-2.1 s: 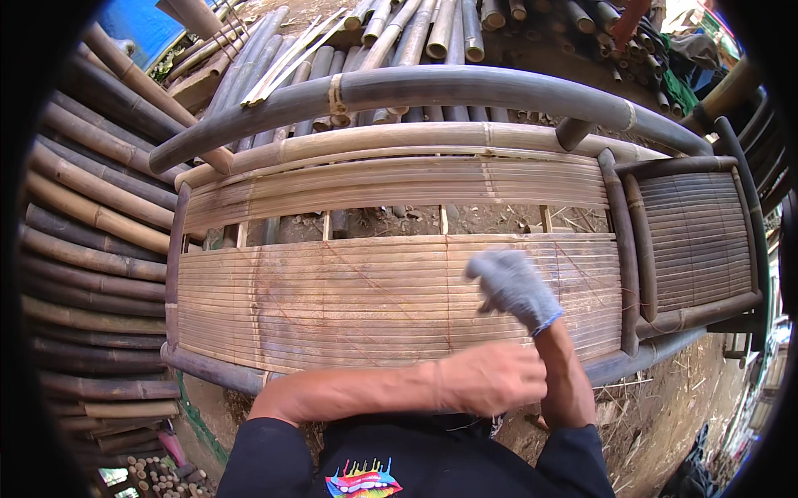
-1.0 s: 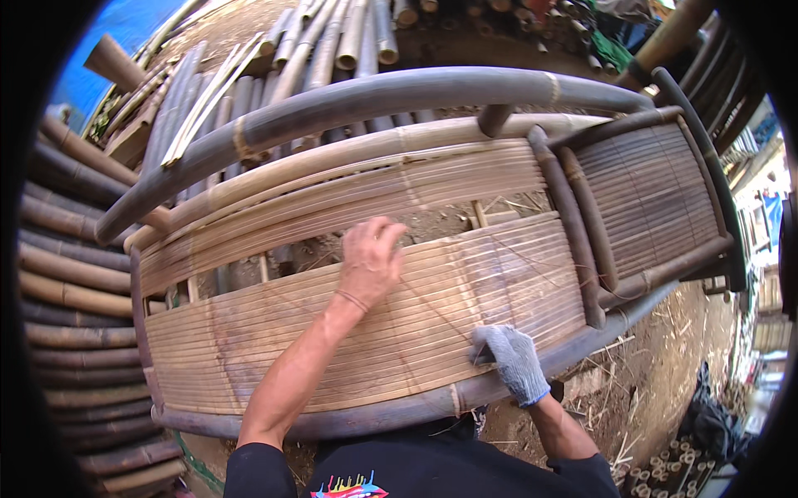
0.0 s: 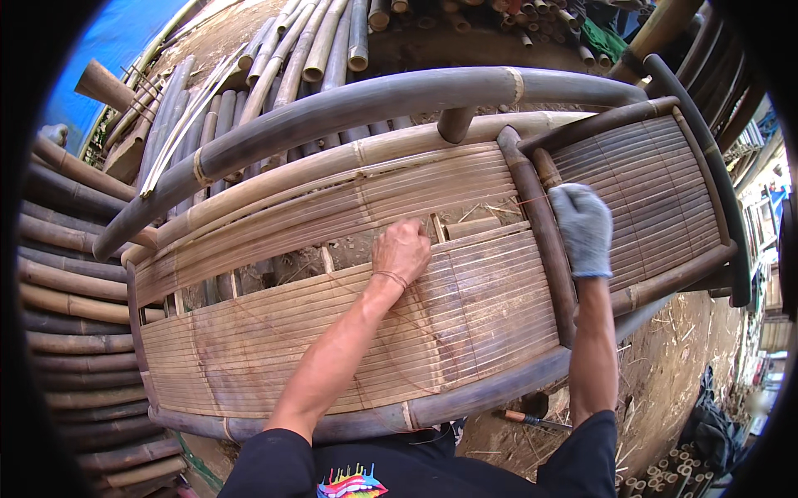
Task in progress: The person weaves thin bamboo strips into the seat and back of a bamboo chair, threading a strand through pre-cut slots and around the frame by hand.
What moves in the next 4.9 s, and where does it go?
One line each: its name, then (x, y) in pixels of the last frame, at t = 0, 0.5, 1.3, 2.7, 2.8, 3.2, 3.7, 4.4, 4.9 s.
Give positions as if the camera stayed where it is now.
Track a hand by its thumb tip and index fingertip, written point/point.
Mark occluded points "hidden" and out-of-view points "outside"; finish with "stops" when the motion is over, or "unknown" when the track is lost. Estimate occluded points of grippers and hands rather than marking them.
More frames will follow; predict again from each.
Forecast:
long thin bamboo slat: (281, 250) (281, 250) (281, 250) (239, 276) (246, 282) (274, 287) (280, 282) stops
thin reddish binding strand: (480, 215) (432, 232) (411, 318) hidden hidden hidden (519, 251) (428, 239) (470, 235)
left hand: (419, 232)/(422, 226) (425, 242)/(419, 242) (536, 363)/(539, 352) (259, 263)/(254, 262) (278, 277)/(270, 274) (247, 294)/(243, 289) (484, 262)/(483, 233) (429, 240)/(423, 243) (435, 230)/(428, 234)
right hand: (558, 188)/(557, 191) (446, 232)/(451, 229) (483, 257)/(480, 278) (465, 195)/(468, 187) (472, 191)/(476, 183) (470, 215)/(480, 225) (612, 241)/(604, 238) (445, 236)/(442, 235) (520, 247)/(512, 251)

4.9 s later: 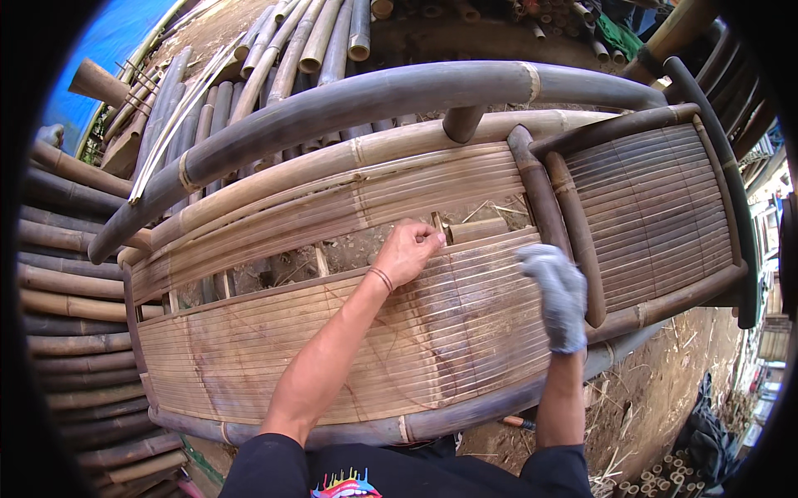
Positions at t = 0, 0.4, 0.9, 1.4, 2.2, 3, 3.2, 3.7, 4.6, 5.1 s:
thin reddish binding strand: (480, 249) (452, 259) (470, 234) (441, 243) (498, 270) (457, 268) (447, 274) (441, 297) stops
thin reddish binding strand: (357, 311) (357, 311) (357, 311) (357, 311) (357, 311) (357, 311) (357, 311) (399, 316) (343, 253) (355, 266)
left hand: (442, 237)/(435, 239) (439, 238)/(438, 244) (417, 239)/(407, 234) (440, 244)/(438, 239) (433, 247)/(423, 262) (440, 253)/(431, 262) (441, 259)/(435, 266) (375, 309)/(387, 299) (253, 231)/(256, 237) (339, 266)/(338, 265)
right hand: (533, 264)/(524, 267) (491, 266)/(493, 239) (533, 212)/(529, 206) (453, 238)/(452, 237) (576, 281)/(569, 281) (498, 294)/(503, 292) (489, 293)/(499, 295) (487, 350)/(503, 323) (433, 292)/(430, 286) (351, 259)/(355, 259)

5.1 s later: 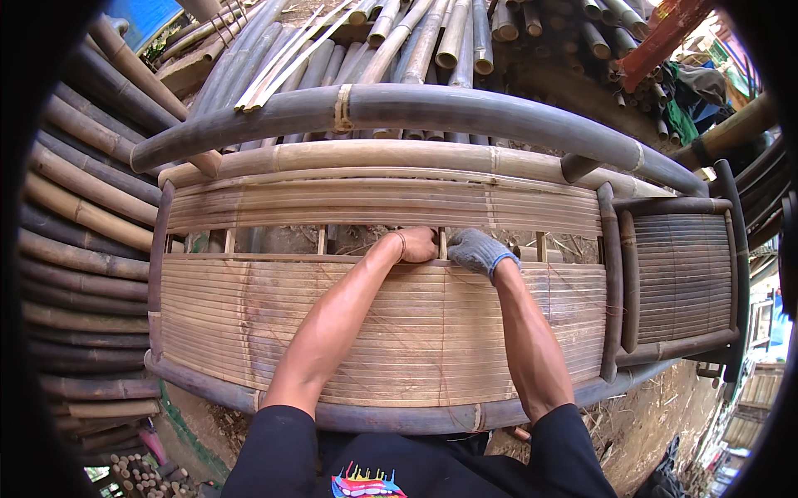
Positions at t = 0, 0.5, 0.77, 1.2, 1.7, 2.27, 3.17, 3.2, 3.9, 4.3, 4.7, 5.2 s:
thin reddish binding strand: (439, 259) (439, 256) (444, 251) (450, 261) (477, 269) (466, 296) (462, 289) stops
thin reddish binding strand: hidden hidden hidden hidden hidden (314, 302) (401, 253) (392, 246) (337, 251) (362, 337) (327, 250) (309, 281)
left hand: (435, 255)/(428, 253) (437, 252)/(435, 244) (428, 251)/(422, 250) (451, 233)/(443, 226) (436, 256)/(425, 265) (441, 261)/(432, 266) (324, 254)/(324, 246) (305, 236)/(308, 231) (325, 249)/(323, 253) (389, 323)/(383, 316) (304, 255)/(310, 239) (325, 251)/(324, 256)
right hand: (450, 251)/(448, 253) (457, 253)/(456, 255) (472, 243)/(460, 238) (506, 287)/(519, 269) (547, 233)/(522, 261) (486, 333)/(493, 339) (480, 278)/(474, 281) (486, 259)/(480, 263) (324, 256)/(329, 235) (496, 260)/(472, 273) (353, 221)/(358, 241) (330, 314)/(341, 315)

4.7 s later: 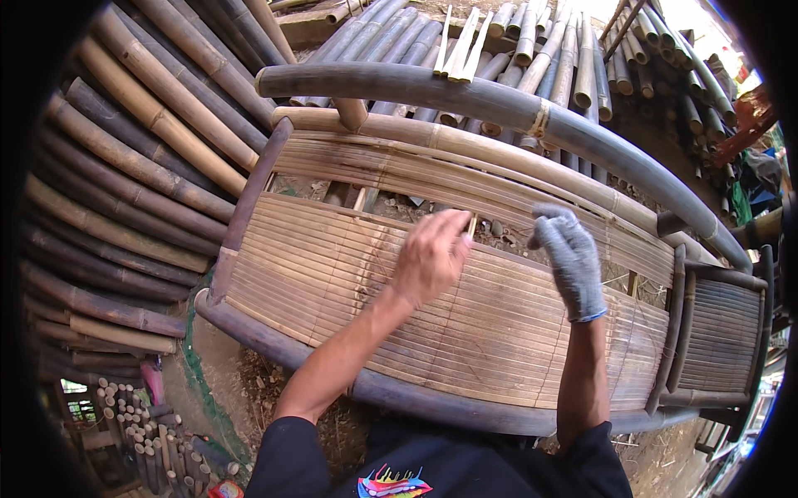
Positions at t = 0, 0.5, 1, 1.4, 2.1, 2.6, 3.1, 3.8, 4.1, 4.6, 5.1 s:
long thin bamboo slat: (522, 229) (522, 229) (522, 229) (522, 229) (522, 229) (522, 229) (522, 229) (522, 229) (522, 229) (512, 233) (525, 254)
thin reddish binding strand: (499, 239) (465, 266) (455, 289) stops
thin reddish binding strand: (378, 270) (378, 270) (378, 270) (422, 322) (385, 213) (373, 209) (373, 271) (359, 229) (393, 244) (377, 250) (405, 229)
left hand: (469, 238)/(470, 224) (463, 241)/(455, 245) (415, 254)/(437, 249) (431, 325)/(434, 317) (371, 203)/(382, 198) (371, 203)/(369, 204) (438, 315)/(438, 303) (364, 212)/(363, 214) (362, 211)/(356, 184) (362, 202)/(347, 205) (353, 203)/(356, 196)
right hand: (542, 221)/(533, 239) (472, 302)/(480, 304) (582, 304)/(586, 300) (484, 343)/(520, 291) (395, 214)/(401, 213) (371, 219)/(375, 214) (364, 240)/(380, 253) (352, 236)/(367, 257) (405, 240)/(405, 257) (475, 229)/(481, 218) (477, 249)/(466, 246)

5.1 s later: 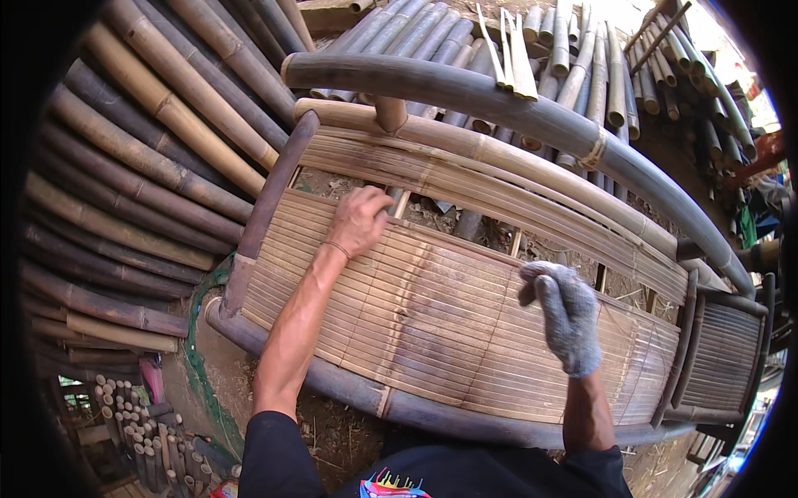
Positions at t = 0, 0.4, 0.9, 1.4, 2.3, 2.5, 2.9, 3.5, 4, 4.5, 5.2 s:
thin reddish binding strand: (496, 317) (496, 317) (496, 317) (496, 317) (496, 317) (496, 317) (496, 317) (535, 274) (595, 330) (496, 251) (524, 265)
thin reddish binding strand: (449, 247) (443, 208) (404, 221) (419, 243) (426, 231) (393, 239) (412, 265) stops
left hand: (387, 212)/(390, 205) (386, 195)/(393, 192) (392, 210)/(390, 213) (401, 208)/(401, 190) (399, 212)/(394, 217) (392, 212)/(387, 217) (408, 219)/(411, 204) (525, 268)/(525, 264) (540, 334)/(590, 272) (485, 240)/(487, 240) (520, 258)/(513, 257)
right hand: (536, 280)/(523, 276) (488, 222)/(497, 225) (416, 224)/(414, 221) (439, 274)/(436, 270) (447, 236)/(463, 253) (398, 244)/(407, 271) (449, 339)/(450, 327) (543, 292)/(548, 272) (598, 355)/(599, 351) (508, 251)/(510, 253) (530, 269)/(532, 262)

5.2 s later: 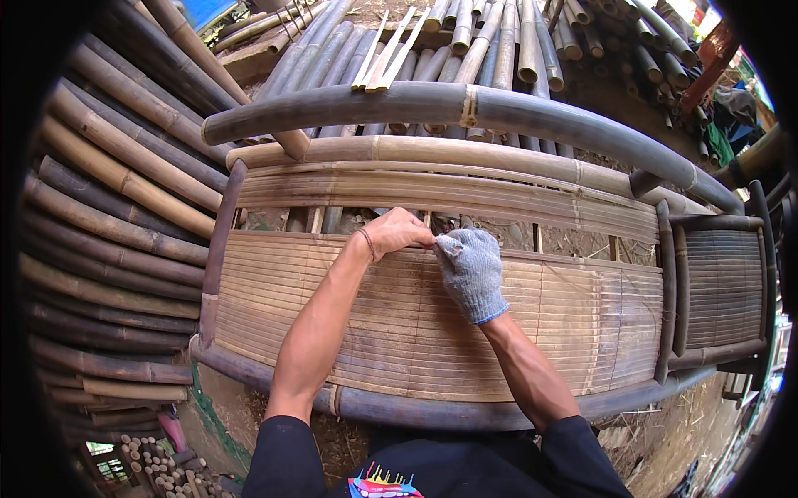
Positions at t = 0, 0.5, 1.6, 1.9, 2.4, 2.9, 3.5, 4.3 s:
thin reddish binding strand: (550, 297) (550, 297) (550, 297) (533, 277) (567, 278) (465, 311) (561, 262) (551, 290)
thin reddish binding strand: (434, 248) (416, 306) (448, 270) (428, 265) stops
left hand: (431, 242)/(429, 243) (503, 352)/(507, 345) (413, 239)/(412, 232) (546, 278)/(553, 270) (554, 286)/(555, 278) (510, 245)/(508, 241) (528, 236)/(512, 239) (527, 251)/(512, 262)
right hand: (439, 250)/(439, 243) (444, 256)/(446, 288) (470, 303)/(472, 307) (558, 366)/(573, 344) (586, 292)/(580, 288) (525, 246)/(523, 247) (621, 292)/(614, 293) (570, 327)/(573, 330)

